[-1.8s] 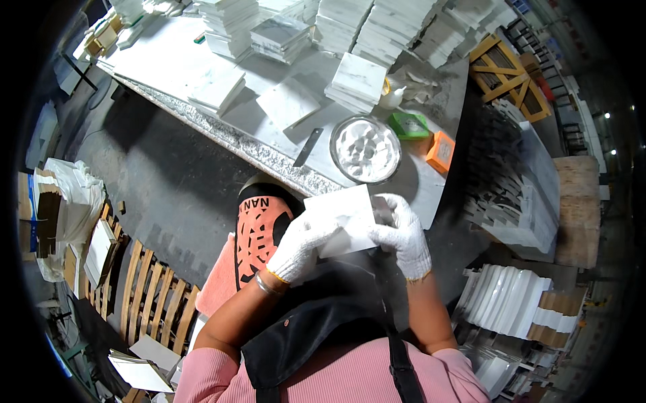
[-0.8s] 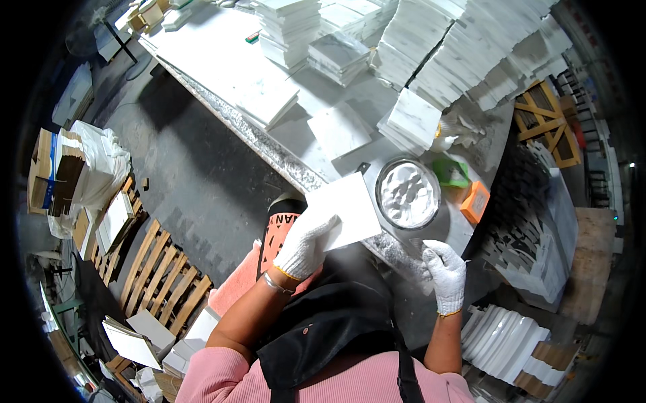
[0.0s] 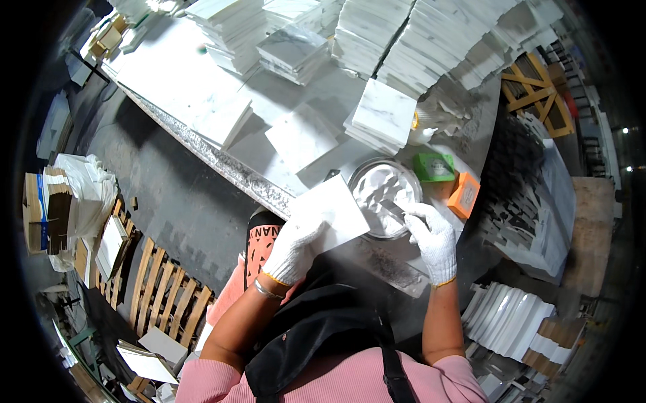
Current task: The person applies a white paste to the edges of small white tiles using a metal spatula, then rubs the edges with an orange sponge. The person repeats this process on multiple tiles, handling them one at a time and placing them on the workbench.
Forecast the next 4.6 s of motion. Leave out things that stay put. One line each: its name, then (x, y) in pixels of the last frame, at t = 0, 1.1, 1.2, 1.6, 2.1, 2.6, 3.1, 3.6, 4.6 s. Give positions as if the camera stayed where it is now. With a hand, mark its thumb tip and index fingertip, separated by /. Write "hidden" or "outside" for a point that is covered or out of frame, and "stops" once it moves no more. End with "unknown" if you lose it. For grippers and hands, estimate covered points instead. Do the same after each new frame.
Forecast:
small white marble tile: (329, 215) (339, 210) (340, 211) (342, 213) stops
flat metal spatula blade: (399, 213) (396, 222) (397, 223) (396, 216) (396, 227) (398, 214) (390, 215) (395, 224) (393, 221)
left hand: (318, 224)/(325, 203) (329, 218)/(335, 199) (331, 218)/(336, 199) (332, 219)/(338, 205) (335, 222)/(336, 220) (334, 224)/(335, 214) stops
right hand: (409, 220)/(406, 208) (406, 227)/(404, 217) (405, 228)/(404, 218) (404, 225)/(404, 213) (406, 234)/(406, 223) (408, 223)/(408, 211) (401, 219)/(396, 208) (404, 230)/(404, 220) (405, 226)/(404, 217)

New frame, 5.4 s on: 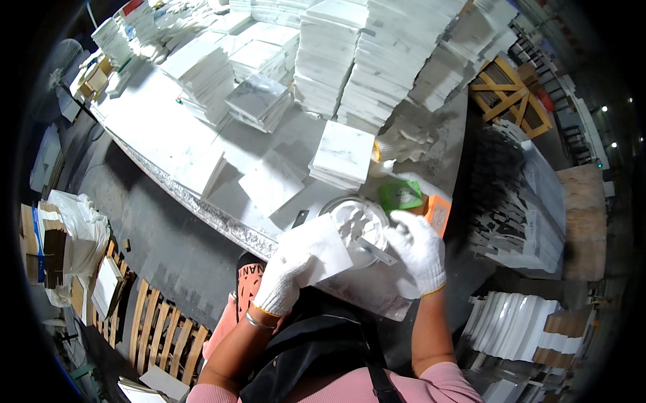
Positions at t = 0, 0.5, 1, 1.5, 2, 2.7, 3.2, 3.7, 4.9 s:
small white marble tile: (316, 249) (316, 245) (317, 253) (321, 260) stops
small white squeeze bottle: (381, 169) (385, 169) (398, 260) (390, 281) (388, 280) (389, 277) stops
left hand: (309, 253)/(310, 248) (309, 250)/(314, 236) (310, 259)/(315, 245) (313, 265)/(318, 247) stops
right hand: (387, 231)/(396, 214) (391, 176)/(394, 160) (396, 264)/(399, 243) (390, 283)/(391, 265) (388, 282)/(390, 264) stops

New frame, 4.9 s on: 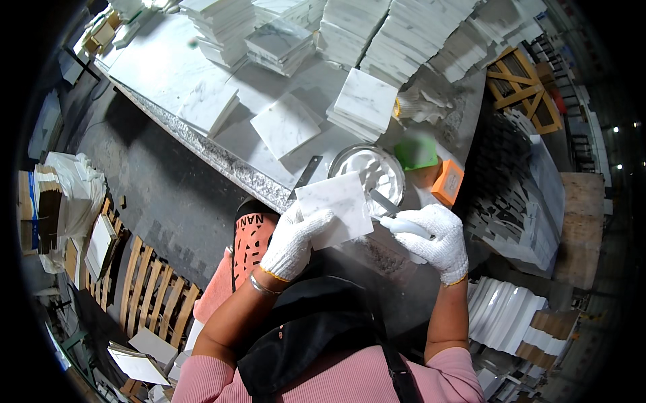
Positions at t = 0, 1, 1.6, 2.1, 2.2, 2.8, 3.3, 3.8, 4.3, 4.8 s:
small white marble tile: (334, 210) (334, 209) (332, 196) (329, 194) (329, 192) (326, 186) (329, 183) (351, 192) (412, 244) (420, 239)
flat metal spatula blade: (387, 204) (387, 204) (387, 204) (387, 204) (387, 204) (388, 191) (384, 187) (399, 208) (439, 256) (450, 250)
small white squeeze bottle: (406, 227) (410, 215) (410, 123) (397, 121) stops
left hand: (328, 214)/(333, 198) (329, 213)/(333, 197) (323, 199)/(327, 181) (320, 198)/(324, 183) (322, 196)/(323, 180) (325, 195)/(322, 174) (331, 198)/(327, 175) (352, 212)/(350, 185) (412, 250)/(409, 227) (414, 254)/(423, 218)
right hand: (401, 237)/(403, 216) (406, 225)/(408, 206) (404, 133)/(409, 117) (417, 167)/(423, 150) (404, 200)/(410, 183) (399, 193)/(392, 184) (402, 201)/(400, 187) (406, 225)/(410, 213) (440, 267)/(442, 258) (446, 263)/(450, 250)

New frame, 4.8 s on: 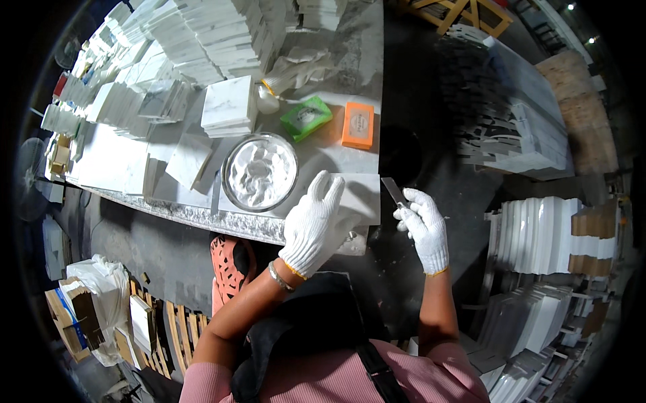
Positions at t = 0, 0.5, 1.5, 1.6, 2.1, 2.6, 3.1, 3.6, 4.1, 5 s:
flat metal spatula blade: (397, 195) (370, 226) (379, 188) (379, 188) (371, 188) (369, 209) (371, 182) (372, 189) (369, 192) (379, 217)
left hand: (352, 218)/(340, 176) (382, 238)/(378, 238) (345, 226)/(343, 177) (345, 226)/(343, 175) (348, 226)/(345, 175) (348, 224)/(345, 176) (347, 225)/(347, 176) (347, 227)/(346, 177) (347, 227)/(346, 177) (347, 222)/(343, 175)
right hand: (404, 212)/(405, 195) (384, 242)/(388, 214) (391, 199)/(390, 193) (391, 199)/(389, 192) (388, 200)/(382, 187) (388, 220)/(381, 205) (389, 191)/(384, 177) (391, 200)/(385, 188) (389, 202)/(383, 191) (395, 231)/(390, 211)

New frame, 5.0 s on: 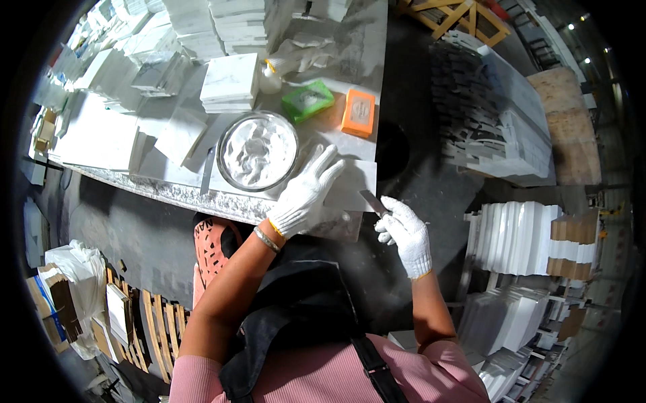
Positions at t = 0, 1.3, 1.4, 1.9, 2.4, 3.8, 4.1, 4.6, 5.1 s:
flat metal spatula blade: (376, 205) (329, 171) (298, 161) (287, 164) stops
orange sanding sponge: (358, 113) (358, 113) (358, 113) (357, 110) (400, 197) (389, 204) (396, 205) (392, 208) (391, 198)
left hand: (341, 209)/(341, 161) (324, 219)/(328, 217) (334, 229)/(331, 219) (343, 209)/(349, 170) (357, 218)/(360, 170) (353, 215)/(359, 174) stops
right hand: (388, 220)/(384, 201) (355, 190)/(352, 163) (322, 170)/(313, 151) (340, 125)/(365, 97) (410, 205)/(405, 178) (382, 205)/(400, 181) (392, 205)/(402, 181) (388, 209)/(400, 186) (384, 198)/(398, 179)

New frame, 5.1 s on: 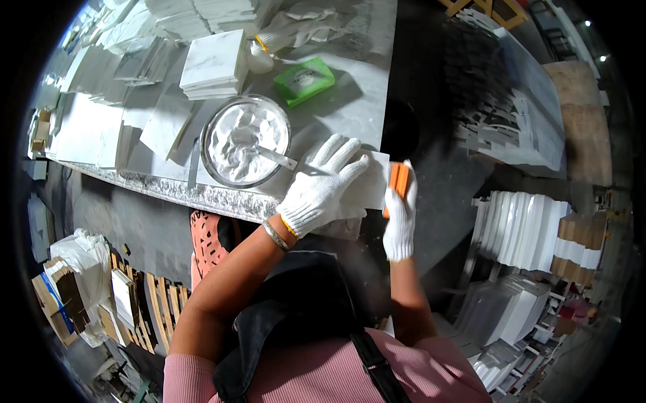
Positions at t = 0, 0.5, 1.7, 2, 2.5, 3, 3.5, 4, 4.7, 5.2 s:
small white marble tile: (359, 180) (358, 178) (358, 177) (359, 178) (358, 179) (347, 183) (350, 184) (354, 197) (344, 230) (323, 232)
orange sanding sponge: (397, 187) (398, 158) (398, 167) (399, 183) (396, 193) (396, 120) (348, 106) stops
left hand: (353, 203)/(363, 159) (355, 204)/(365, 162) (357, 205)/(364, 161) (358, 205)/(366, 161) (354, 201)/(363, 159) (349, 214)/(352, 161) (346, 214)/(343, 155) (354, 228)/(346, 169) (316, 286)/(344, 208) (289, 243)/(318, 216)
right hand: (388, 189)/(405, 166) (393, 158)/(406, 139) (393, 167)/(405, 145) (397, 186)/(411, 158) (391, 196)/(406, 170) (392, 121)/(407, 98) (372, 174)/(390, 151) (386, 225)/(399, 183) (403, 194)/(392, 174) (338, 244)/(346, 225)

